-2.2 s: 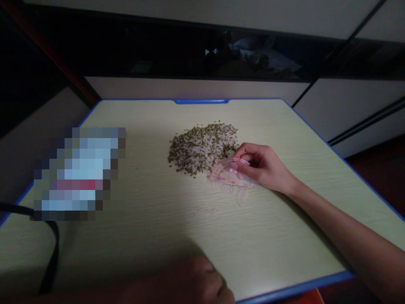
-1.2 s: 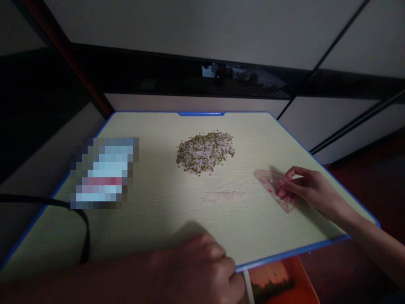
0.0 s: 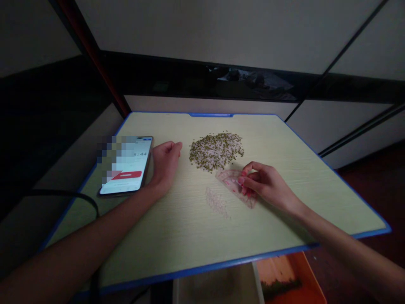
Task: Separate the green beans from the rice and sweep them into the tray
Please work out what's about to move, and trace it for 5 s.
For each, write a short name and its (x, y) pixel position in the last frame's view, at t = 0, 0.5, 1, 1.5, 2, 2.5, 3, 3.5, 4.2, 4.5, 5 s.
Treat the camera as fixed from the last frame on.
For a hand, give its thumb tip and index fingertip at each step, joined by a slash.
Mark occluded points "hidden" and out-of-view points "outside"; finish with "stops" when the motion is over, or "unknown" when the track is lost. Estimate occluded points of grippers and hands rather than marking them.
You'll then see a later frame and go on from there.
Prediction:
clear pink plastic protractor: (236, 185) (215, 179) (213, 200) (256, 150) (235, 165) (242, 156) (256, 151) (256, 154) (258, 162) stops
small pile of white rice: (217, 202) (216, 201) (215, 213) stops
left hand: (182, 145)/(178, 158) (185, 146)/(180, 158) (186, 148)/(182, 159) (188, 148)/(183, 160) (191, 151)/(187, 163) stops
right hand: (235, 181)/(243, 179) (219, 175)/(216, 174) (217, 192)/(214, 190) (258, 141)/(260, 143) (235, 158)/(235, 160) (245, 150)/(246, 152) (256, 143)/(258, 144) (253, 150)/(259, 148) (259, 161)/(264, 157) (258, 160)/(263, 157) (254, 158)/(258, 157)

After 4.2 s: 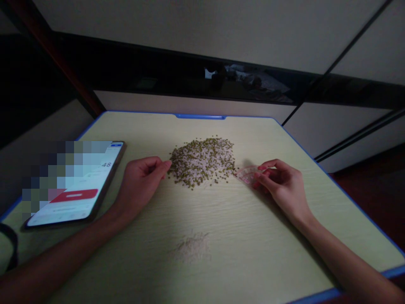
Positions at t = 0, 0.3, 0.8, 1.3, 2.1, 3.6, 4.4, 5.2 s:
clear pink plastic protractor: (252, 177) (252, 176) (248, 175) (245, 178) (240, 184) (249, 189) (243, 194) (244, 190)
right hand: (252, 177)/(259, 171) (252, 175)/(258, 170) (246, 173)/(252, 170) (245, 175)/(251, 172) (242, 183)/(246, 181) (246, 183)/(257, 182) (239, 188)/(250, 187) (240, 186)/(251, 183)

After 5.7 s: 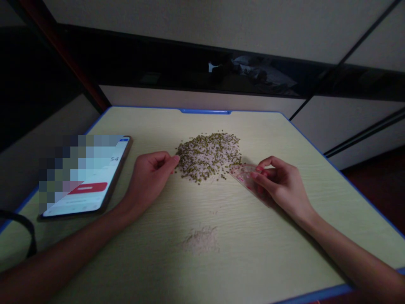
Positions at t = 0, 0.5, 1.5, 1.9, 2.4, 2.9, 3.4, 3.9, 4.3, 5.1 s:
right hand: (247, 176)/(258, 174) (245, 171)/(254, 169) (244, 178)/(253, 176) (242, 179)/(253, 175) (241, 174)/(251, 171) (243, 176)/(251, 173) (239, 179)/(249, 176) (242, 177)/(253, 174) (241, 178)/(250, 175) (239, 176)/(247, 174)

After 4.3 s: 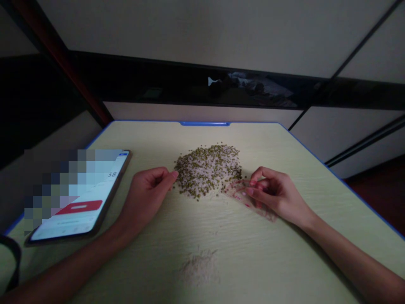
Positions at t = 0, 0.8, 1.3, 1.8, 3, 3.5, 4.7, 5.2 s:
clear pink plastic protractor: (247, 195) (245, 195) (244, 194) (242, 192) (238, 197) (236, 193) stops
right hand: (242, 193)/(252, 190) (241, 191)/(249, 188) (240, 190)/(248, 188) (238, 187)/(245, 185) (236, 194)/(241, 190) (236, 188)/(243, 187) (237, 183)/(244, 183) (237, 186)/(244, 184)

